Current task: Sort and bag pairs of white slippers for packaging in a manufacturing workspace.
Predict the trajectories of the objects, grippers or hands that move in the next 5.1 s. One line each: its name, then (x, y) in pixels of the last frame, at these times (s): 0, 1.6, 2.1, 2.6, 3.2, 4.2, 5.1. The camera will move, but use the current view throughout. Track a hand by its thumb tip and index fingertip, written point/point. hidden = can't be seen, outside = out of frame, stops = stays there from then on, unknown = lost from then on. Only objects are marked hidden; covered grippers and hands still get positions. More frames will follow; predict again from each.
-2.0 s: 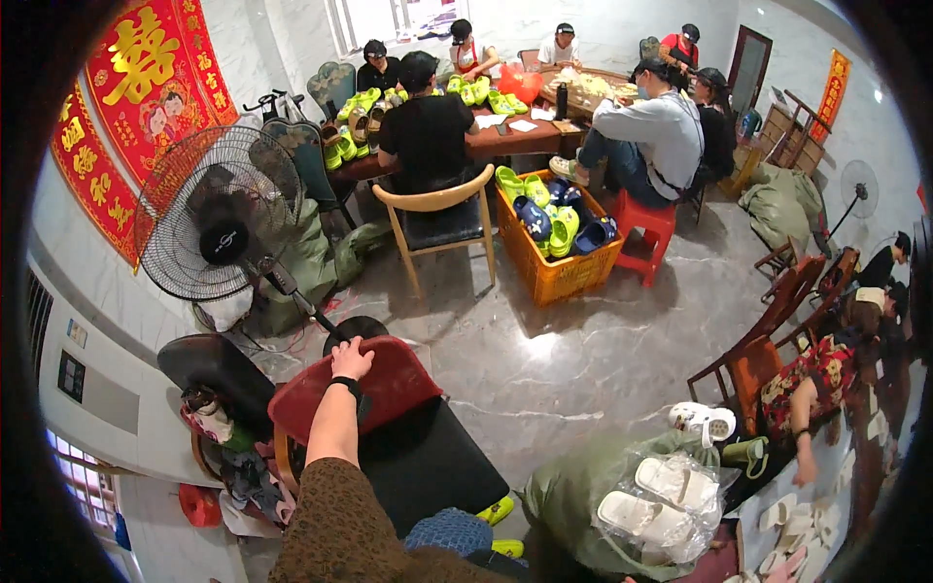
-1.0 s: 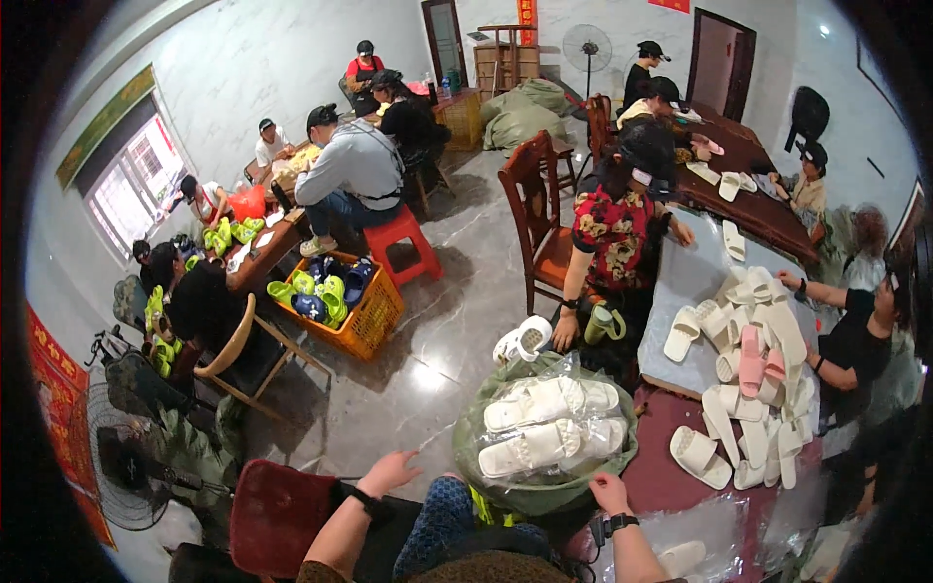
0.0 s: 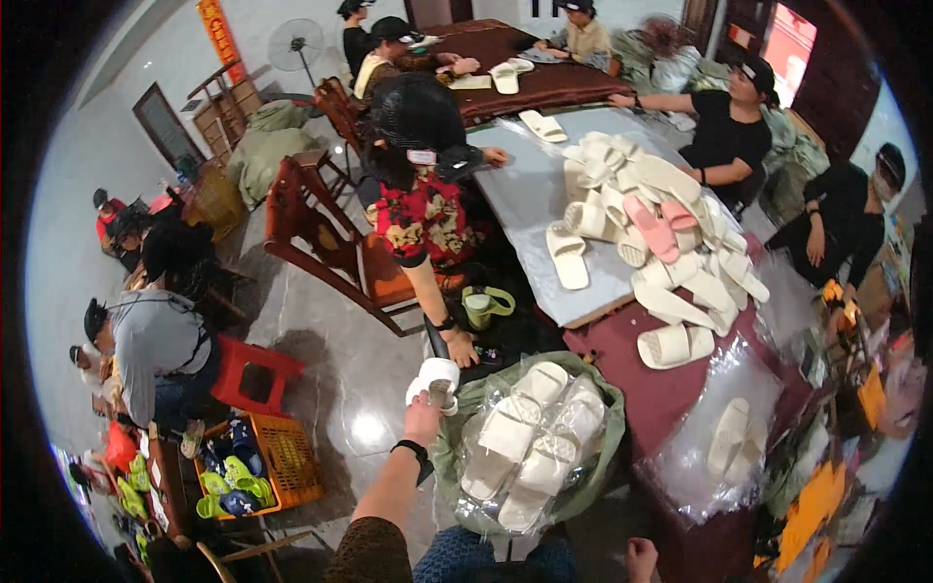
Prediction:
green woven sack of bagged white slippers: (528, 445) (522, 446) (528, 447) (534, 444) (533, 475) stops
white clog with charms: (433, 385) (750, 419) (743, 434) stops
left hand: (437, 413)/(438, 406) (459, 478)/(444, 465) (438, 434)/(421, 443) (457, 445)/(457, 431) (440, 512)/(434, 504) (443, 503)/(435, 500) (448, 512)/(435, 508)
right hand: (633, 540)/(637, 536) (731, 424)/(753, 415) (596, 396)/(605, 386) (618, 408)/(620, 405) (623, 472)/(635, 467) (632, 467)/(644, 458) (623, 484)/(640, 463)

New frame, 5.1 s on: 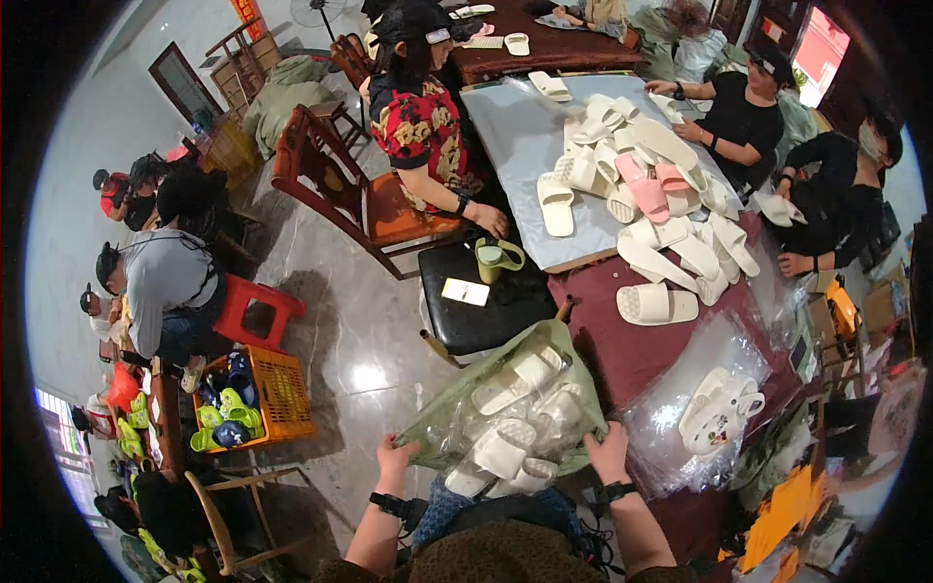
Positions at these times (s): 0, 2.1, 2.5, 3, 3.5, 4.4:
green woven sack of bagged white slippers: (506, 415) (475, 441) (389, 454) (299, 438) (242, 346) (230, 201)
left hand: (416, 438)/(406, 434) (408, 498)/(414, 486) (336, 509)/(341, 496) (280, 508)/(289, 499) (217, 425)/(224, 417) (204, 262)/(210, 255)
right hand: (591, 438)/(612, 420) (580, 409)/(573, 407) (491, 434)/(478, 428) (358, 384)/(347, 373) (292, 296)/(286, 293) (267, 156)/(264, 149)

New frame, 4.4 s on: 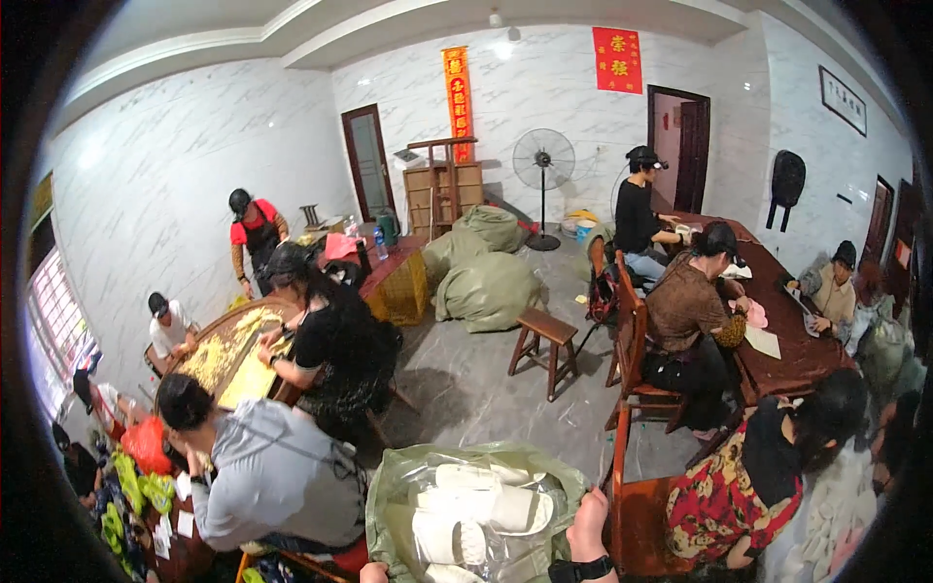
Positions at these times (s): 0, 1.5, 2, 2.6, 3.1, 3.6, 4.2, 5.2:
green woven sack of bagged white slippers: (474, 517) (460, 298) (451, 276) (450, 251) (438, 271) (439, 252) (450, 267) (440, 251)
left hand: (379, 556)/(396, 556) (404, 319)/(411, 317) (403, 293)/(411, 296) (406, 261)/(409, 264) (400, 288)/(398, 291) (396, 247)/(400, 249) (423, 270)/(422, 271) (401, 252)/(402, 253)
right hand: (581, 496)/(575, 479) (512, 301)/(506, 296) (500, 268)/(494, 263) (492, 251)/(487, 247) (476, 258)/(474, 258) (473, 266)/(471, 266) (486, 261)/(485, 264) (476, 254)/(473, 257)

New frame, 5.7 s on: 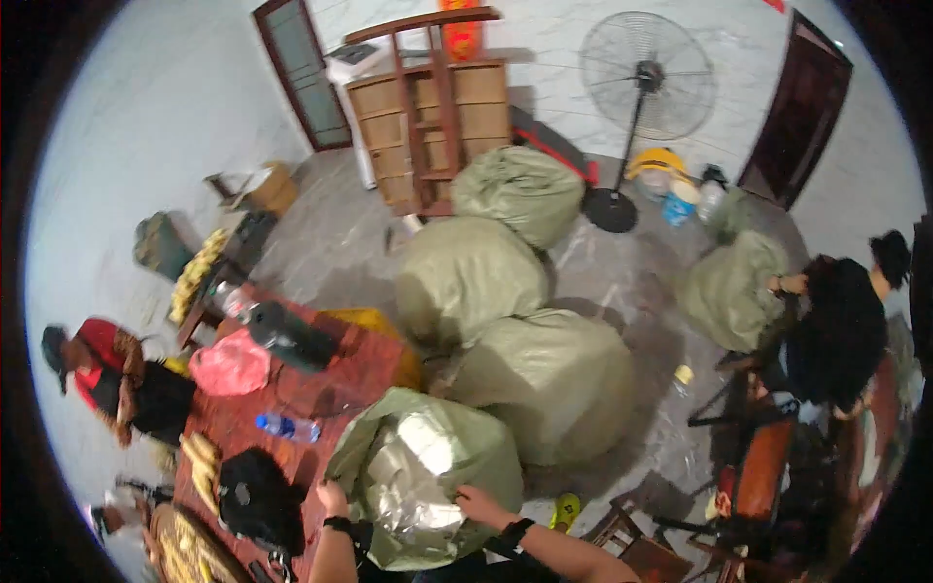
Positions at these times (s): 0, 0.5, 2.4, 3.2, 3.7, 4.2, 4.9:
empty green woven sack: (730, 213) (730, 213) (730, 213) (730, 213) (730, 213) (730, 213) (753, 206)
left hand: (328, 474)/(330, 473) (494, 538)/(482, 505) (648, 381)/(637, 384) (703, 230)/(697, 231) (732, 208)/(727, 207) (734, 203)/(728, 202) (744, 196)/(740, 195)
right hand: (457, 498)/(455, 493) (545, 502)/(542, 489) (767, 363)/(763, 367) (760, 314)/(760, 324) (846, 332)/(848, 341) (760, 255)/(755, 262) (749, 245)/(746, 258)

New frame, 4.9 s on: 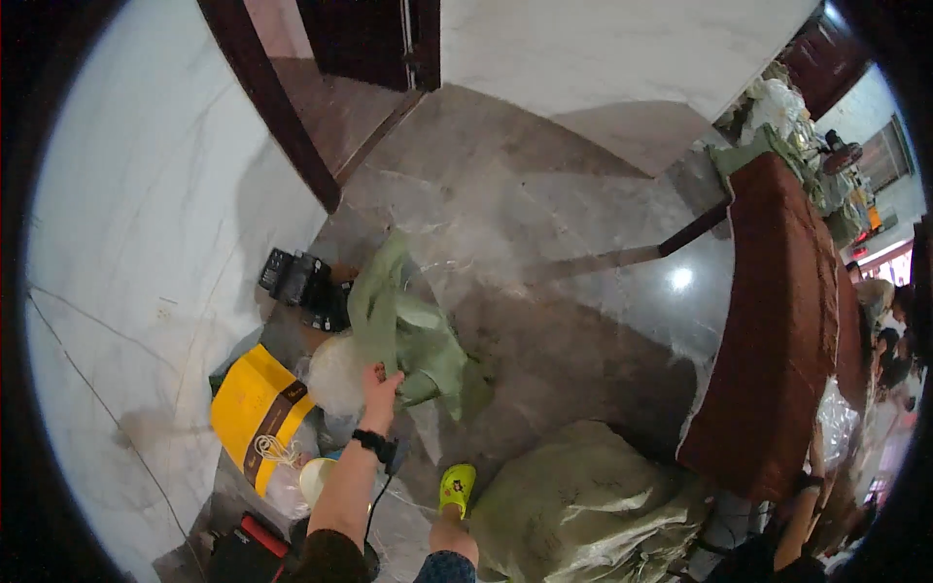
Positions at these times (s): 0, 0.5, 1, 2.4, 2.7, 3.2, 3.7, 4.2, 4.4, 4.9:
empty green woven sack: (408, 332) (590, 523) outside hidden hidden hidden hidden hidden hidden hidden
left hand: (381, 386)/(368, 373) outside unknown

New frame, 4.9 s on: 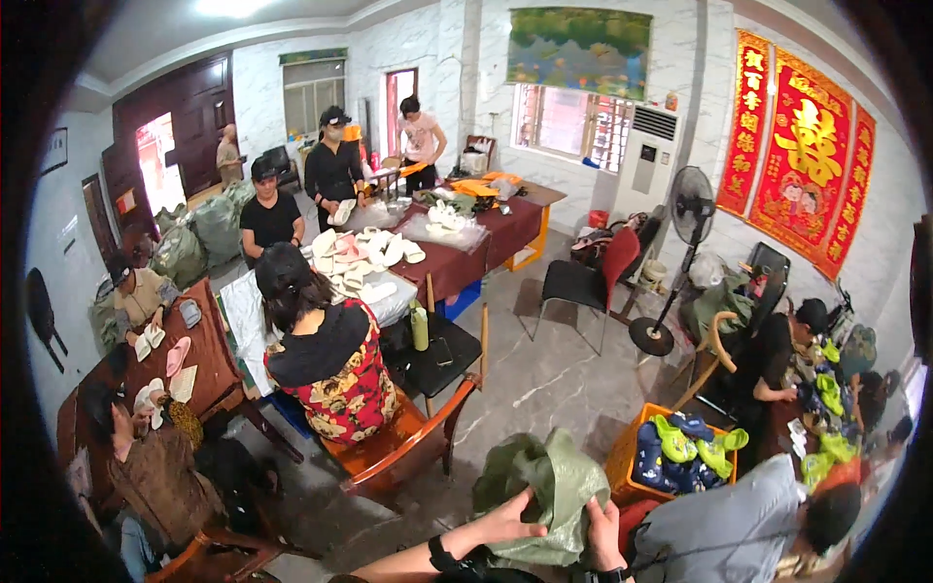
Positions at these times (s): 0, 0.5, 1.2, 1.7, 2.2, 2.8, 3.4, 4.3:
empty green woven sack: (542, 496) (573, 336) (535, 272) (521, 238) (497, 250) (494, 272) (494, 277) (457, 288)
left hand: (547, 528)/(541, 486) (547, 328)/(549, 337) (481, 263)/(480, 268) (529, 235)/(526, 236) (526, 235)/(519, 238) (510, 311)/(502, 312) (501, 314)/(497, 320) (457, 292)/(443, 291)
right hand: (590, 498)/(583, 492) (608, 323)/(609, 322) (596, 290)/(590, 294) (509, 244)/(493, 229) (475, 268)/(474, 271) (470, 247)/(468, 250) (491, 236)/(490, 238) (431, 284)/(419, 286)

